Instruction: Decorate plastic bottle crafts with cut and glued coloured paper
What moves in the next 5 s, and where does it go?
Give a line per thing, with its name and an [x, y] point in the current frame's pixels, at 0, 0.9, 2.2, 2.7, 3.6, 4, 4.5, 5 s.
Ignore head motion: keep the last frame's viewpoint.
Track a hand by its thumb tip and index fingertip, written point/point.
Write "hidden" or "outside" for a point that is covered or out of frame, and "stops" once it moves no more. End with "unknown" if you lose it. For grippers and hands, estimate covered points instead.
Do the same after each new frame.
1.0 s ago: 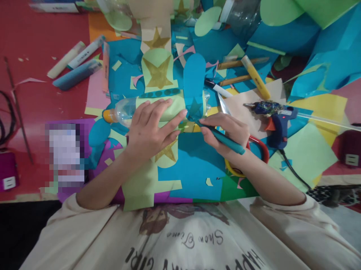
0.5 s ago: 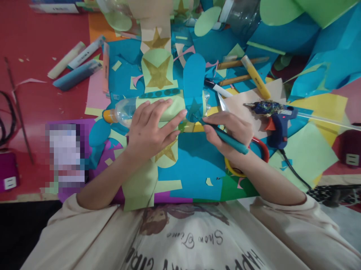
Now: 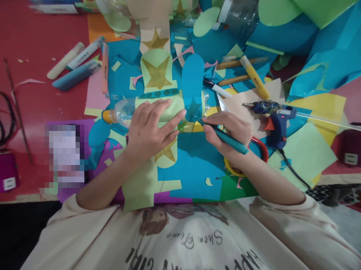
teal marker: [224, 137] [228, 138] [221, 139] [224, 139] [220, 140] [219, 139] [240, 139] [227, 136]
left hand: [179, 131]/[184, 111] [180, 135]/[185, 115] [179, 137]/[184, 123] [179, 136]/[186, 121] [180, 136]/[184, 120] [178, 136]/[181, 121] [179, 136]/[184, 116] [182, 139]/[191, 119]
right hand: [202, 129]/[200, 128] [205, 130]/[203, 126] [199, 131]/[197, 128] [200, 131]/[197, 132] [198, 133]/[197, 131] [198, 133]/[197, 130] [217, 127]/[215, 128] [205, 129]/[204, 125]

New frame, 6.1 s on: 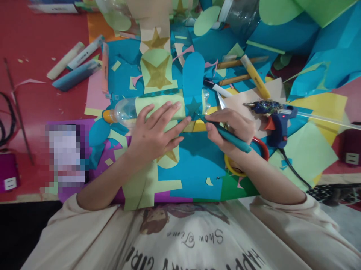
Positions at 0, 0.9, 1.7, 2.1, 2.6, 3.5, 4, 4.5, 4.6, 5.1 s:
teal marker: [227, 135] [229, 136] [230, 136] [232, 136] [231, 136] [231, 136] [232, 136] [239, 134] [231, 128] [255, 123]
left hand: [182, 138]/[188, 119] [182, 140]/[192, 119] [181, 140]/[192, 119] [182, 140]/[191, 119] [182, 140]/[192, 119] [183, 140]/[194, 119] [181, 140]/[192, 119] [184, 142]/[193, 120] [184, 143]/[195, 120] [104, 88]/[111, 72]
right hand: [205, 128]/[204, 126] [205, 127]/[206, 128] [207, 126]/[207, 127] [208, 125]/[207, 128] [208, 126]/[208, 128] [209, 125]/[209, 130] [209, 126]/[209, 132] [215, 123]/[209, 110] [212, 122]/[209, 107] [248, 124]/[238, 95]

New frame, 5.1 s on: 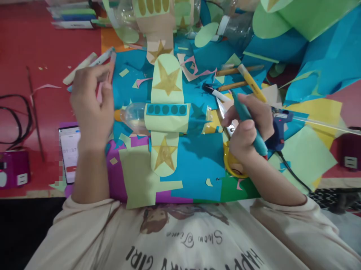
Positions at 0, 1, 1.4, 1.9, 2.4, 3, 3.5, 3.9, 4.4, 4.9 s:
teal marker: [248, 124] [255, 119] [208, 132] [204, 137] [195, 140] [176, 150] [173, 148] [173, 142] [171, 149] [171, 149]
translucent marker cap: hidden [103, 94] [174, 134] [177, 137] [169, 137] hidden hidden hidden hidden hidden
left hand: [115, 93]/[121, 79] [115, 98]/[108, 88] [180, 136]/[175, 132] [188, 141]/[182, 139] [179, 138]/[179, 135] [161, 146]/[166, 144] [161, 139]/[165, 143] [167, 138]/[172, 140] [159, 135]/[163, 135] [160, 136]/[165, 133]
right hand: [242, 125]/[233, 100] [248, 101]/[240, 121] [219, 120]/[206, 129] [202, 130]/[199, 137] [204, 138]/[191, 139] [199, 125]/[196, 92] unknown

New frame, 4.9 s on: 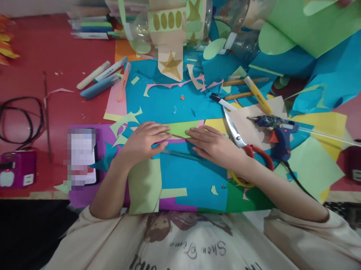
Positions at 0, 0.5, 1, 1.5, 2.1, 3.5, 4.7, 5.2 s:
bright green paper sheet: [180, 130] [191, 133] [203, 146] [225, 93] [225, 93] [225, 93] [308, 30] [247, 77]
wide pink paper strip: hidden hidden hidden [190, 124] [190, 124] [165, 125] [186, 142] [175, 148]
pale yellow paper sheet: hidden hidden hidden [181, 131] [181, 132] [152, 132] [129, 93] [129, 93]
left hand: [168, 141]/[171, 138] [164, 135]/[168, 123] [149, 127]/[166, 127] [170, 140]/[172, 137] [164, 137]/[168, 127] [142, 126]/[122, 108] [149, 135]/[150, 134] [137, 130]/[143, 128]
right hand: [193, 147]/[184, 141] [208, 160]/[196, 154] [248, 124]/[240, 125] [221, 140]/[210, 128] [206, 156]/[192, 143] [236, 147]/[235, 152] [297, 99]/[275, 87] [200, 134]/[192, 134]

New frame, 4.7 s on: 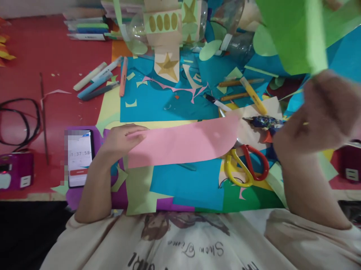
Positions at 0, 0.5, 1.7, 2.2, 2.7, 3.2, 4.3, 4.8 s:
bright green paper sheet: [299, 34] [246, 76] stops
wide pink paper strip: [183, 143] [172, 148] [178, 155] [178, 155] [172, 153] [120, 125] stops
large blue paper sheet: [166, 97] [166, 97] [157, 122] [198, 87] [190, 99] [188, 122] [192, 122] [179, 123]
scissors with red and yellow handles: [240, 151] [240, 151] [240, 151] [240, 151] [240, 151] [240, 151] [248, 159] [246, 156]
left hand: [146, 136]/[148, 135] [135, 131]/[141, 129] [137, 129]/[140, 130] [149, 127]/[145, 110] [159, 138]/[162, 131] unknown
right hand: [290, 101]/[269, 88] [197, 135]/[189, 134] [209, 149]/[202, 150] [253, 78]/[234, 79] [248, 76]/[235, 77] [199, 151]/[195, 141] [251, 170]/[251, 164] [249, 168]/[253, 152]

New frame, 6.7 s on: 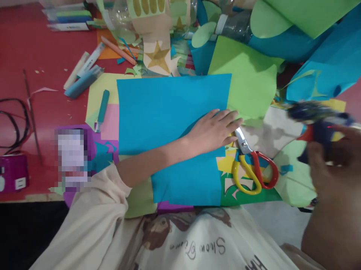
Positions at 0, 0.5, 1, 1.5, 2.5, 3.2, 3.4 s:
large blue paper sheet: [174, 116] [174, 116] [174, 116] [174, 116] [180, 123] [185, 121] [186, 121]
scissors with red and yellow handles: [248, 155] [248, 155] [243, 157] [246, 148] stops
dark blue glue gun: [320, 124] [286, 124] stops
left hand: [234, 135]/[241, 120] [183, 164]/[192, 141] [184, 157]/[191, 139] [183, 156]/[191, 139] [160, 153]/[160, 152] [163, 136]/[171, 123] [182, 154]/[189, 136]
right hand: [302, 147]/[329, 130] [251, 155]/[264, 150] [238, 162]/[248, 160] [277, 140]/[278, 133] [221, 154]/[212, 151] [201, 155]/[189, 147] [202, 155]/[189, 146]

